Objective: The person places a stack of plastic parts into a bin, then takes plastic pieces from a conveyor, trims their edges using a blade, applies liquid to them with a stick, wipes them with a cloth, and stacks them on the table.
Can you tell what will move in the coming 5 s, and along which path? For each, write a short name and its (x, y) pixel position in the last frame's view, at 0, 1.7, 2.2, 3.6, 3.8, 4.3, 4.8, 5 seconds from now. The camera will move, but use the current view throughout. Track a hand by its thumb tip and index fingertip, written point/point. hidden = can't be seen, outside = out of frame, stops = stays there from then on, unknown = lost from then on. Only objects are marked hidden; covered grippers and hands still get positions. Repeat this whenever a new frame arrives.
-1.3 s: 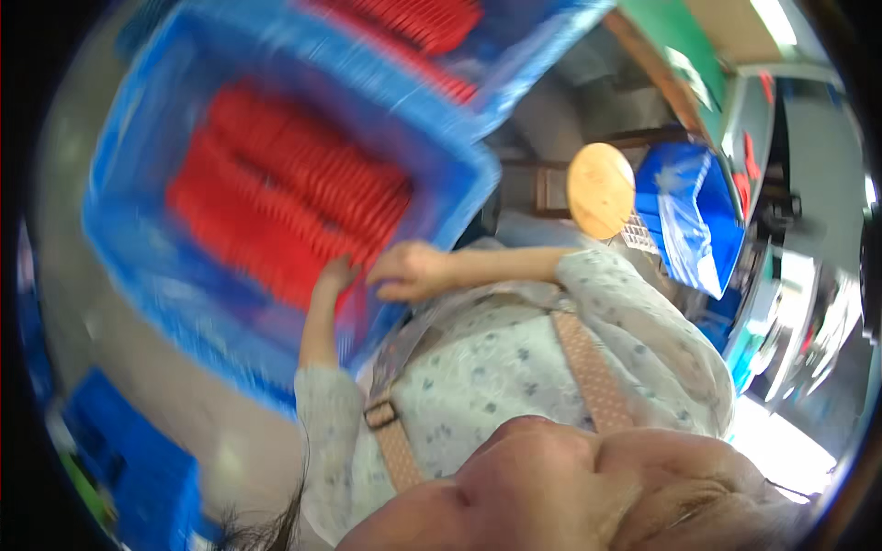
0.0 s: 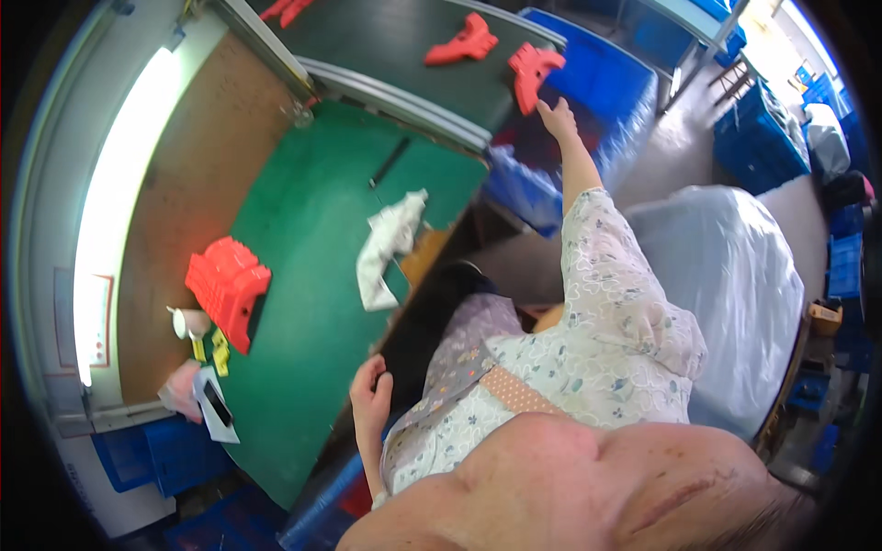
stack of red plastic parts: (232, 287) (232, 287) (232, 287) (232, 284) (231, 282) (237, 295) (252, 318) (275, 320)
curved red plastic part: (466, 44) (325, 173) (326, 188) stops
left hand: (386, 377)/(379, 360) (309, 312)/(308, 307) (246, 322)/(267, 321) (237, 329)/(257, 322) (236, 329)/(258, 322) (231, 342)/(250, 330) (245, 352)/(259, 345) (259, 360)/(266, 355)
right hand: (540, 103)/(564, 100) (371, 175)/(338, 161) (268, 269)/(261, 258) (247, 264)/(242, 251) (236, 257)/(233, 243) (228, 260)/(242, 264) (238, 292)/(250, 302) (270, 299)/(287, 306)

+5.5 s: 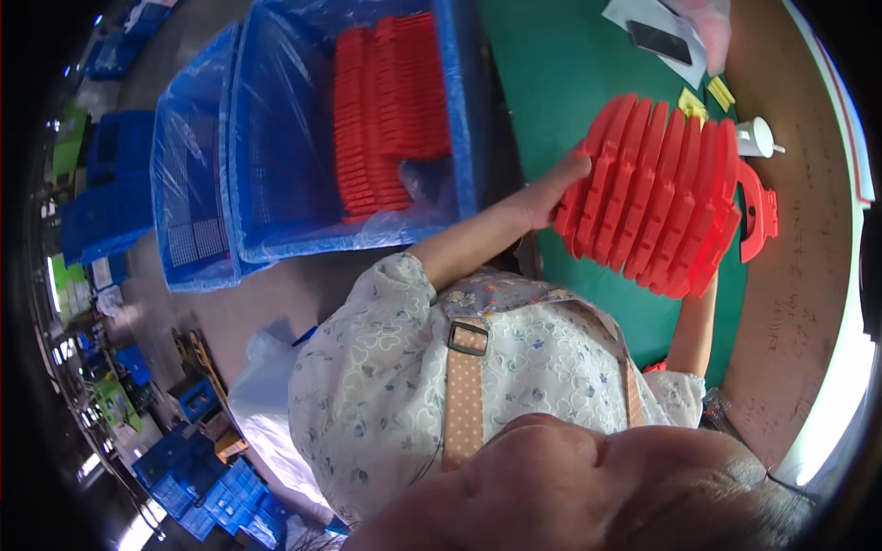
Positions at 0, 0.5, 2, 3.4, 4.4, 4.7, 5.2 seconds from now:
stack of red plastic parts: (650, 196) (570, 104) (546, 221) (533, 219) (534, 220) (539, 223) (538, 236)
left hand: (589, 156)/(619, 146) (429, 30)/(496, 35) (511, 176)/(512, 187) (522, 211)/(519, 188) (507, 181)/(479, 168) (513, 229)/(509, 220) (501, 270)/(507, 254)
right hand: (622, 195)/(610, 182) (637, 160)/(603, 71) (552, 260)/(549, 233) (547, 194)/(555, 180) (575, 184)/(581, 175) (563, 238)/(563, 231) (553, 263)/(553, 260)

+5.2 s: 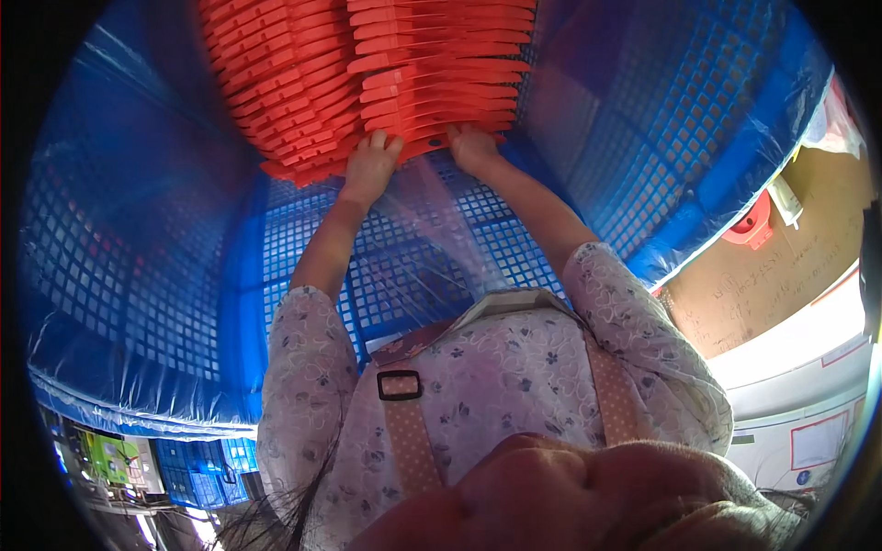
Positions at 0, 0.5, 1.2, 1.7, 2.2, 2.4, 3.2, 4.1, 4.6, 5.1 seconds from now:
stack of red plastic parts: (434, 107) (437, 102) (442, 96) (442, 105) (450, 107) (456, 89) stops
left hand: (391, 162)/(397, 141) (399, 150)/(406, 116) (439, 120)/(438, 84) (427, 98)/(425, 74) (438, 99)/(432, 68) (436, 55)/(435, 22) (437, 56)/(430, 33) outside (423, 7)/outside (418, 16)/outside
right hand: (454, 140)/(453, 131) (453, 138)/(453, 110) (450, 122)/(447, 85) (451, 84)/(450, 66) (446, 60)/(441, 37) (445, 64)/(438, 39) (441, 15)/outside outside outside outside

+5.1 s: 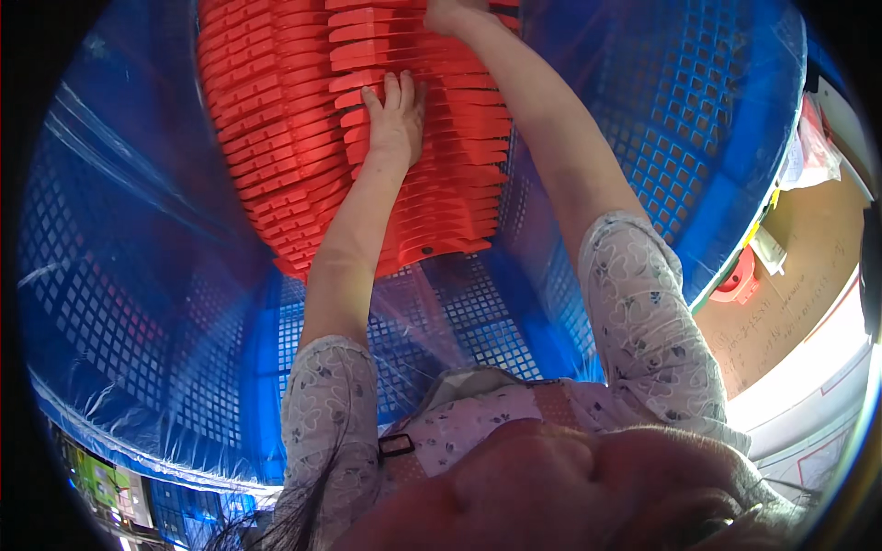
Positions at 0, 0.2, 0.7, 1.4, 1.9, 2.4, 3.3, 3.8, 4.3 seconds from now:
left hand: (413, 128)/(420, 81) (443, 125)/(452, 76) (432, 125)/(439, 79) unknown
right hand: (434, 5)/outside outside outside outside outside (415, 43)/(418, 11) outside outside (547, 548)/outside

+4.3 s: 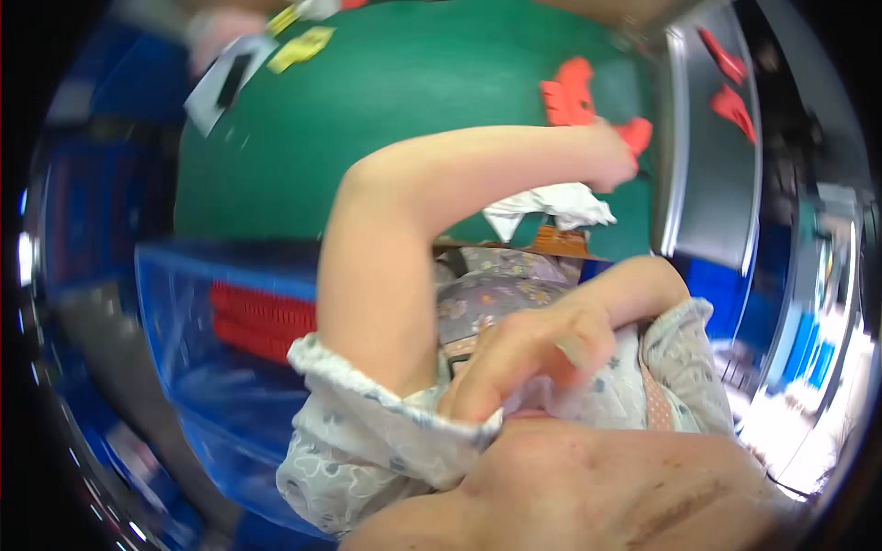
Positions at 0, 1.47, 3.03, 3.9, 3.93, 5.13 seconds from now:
curved red plastic part: (631, 138) (631, 138) (556, 175) (595, 126) (595, 126) (597, 163)
curved red plastic part: (571, 96) (571, 161) (482, 118) (472, 122) (476, 122) (366, 22)
left hand: (582, 181)/(589, 171) (516, 175)/(547, 174) (438, 108)/(447, 100) (419, 110)/(432, 104) (425, 108)/(437, 103) (338, 21)/(348, 20)
right hand: (542, 367)/(454, 439) (575, 140)/(557, 147) (570, 211)/(559, 179) (625, 119)/(603, 114) (624, 118)/(602, 113) (631, 162)/(608, 154)

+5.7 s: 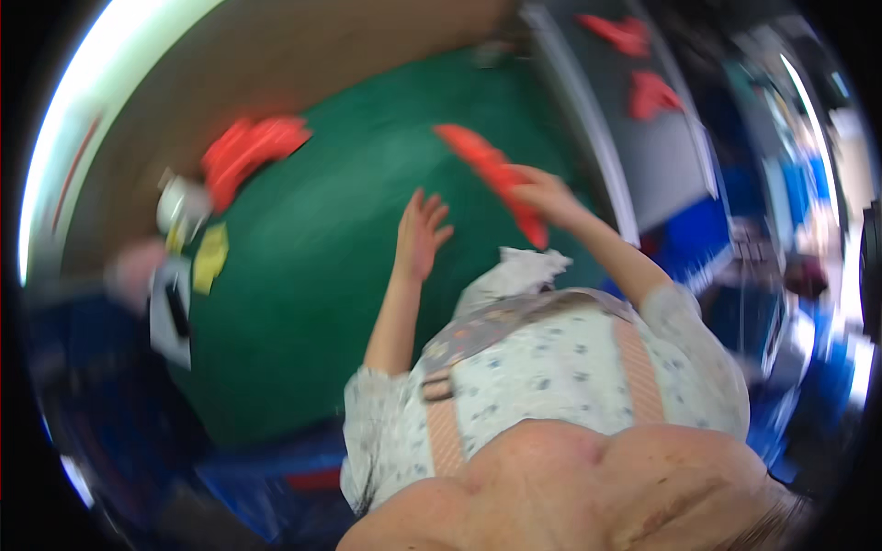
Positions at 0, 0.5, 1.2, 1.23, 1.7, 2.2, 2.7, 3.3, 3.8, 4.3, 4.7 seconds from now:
curved red plastic part: (496, 175) (451, 241) (472, 236) (469, 237) (458, 261) (441, 282) (421, 308) (455, 301) (504, 274) (530, 305) (510, 300)
curved red plastic part: (652, 95) (670, 98) (511, 190) (504, 197) (496, 222) stops
curved red plastic part: (622, 34) (622, 34) (622, 34) (622, 34) (618, 44) (605, 119) (508, 231) stops
black-handled trimming blade: (574, 199) (574, 199) (574, 199) (574, 199) (574, 199) hidden hidden (617, 204) (599, 225) (575, 211) (571, 271)
left hand: (410, 203)/(423, 192) (443, 254)/(452, 235) (462, 257)/(461, 226) (459, 262)/(457, 231) (460, 281)/(448, 257) (418, 316)/(418, 280) (410, 333)/(416, 303) (446, 323)/(451, 293) (504, 323)/(494, 283) (527, 318)/(521, 284) (501, 310)/(503, 284)
right hand: (510, 190)/(502, 174) (612, 102)/(628, 88) (551, 220)/(537, 207) (549, 219)/(535, 206) (590, 47)/(596, 30) (564, 140)/(556, 114) (547, 190)/(538, 179) (611, 219)/(612, 218) (561, 222)/(548, 225) (536, 193)/(528, 201) (577, 275)/(563, 259)

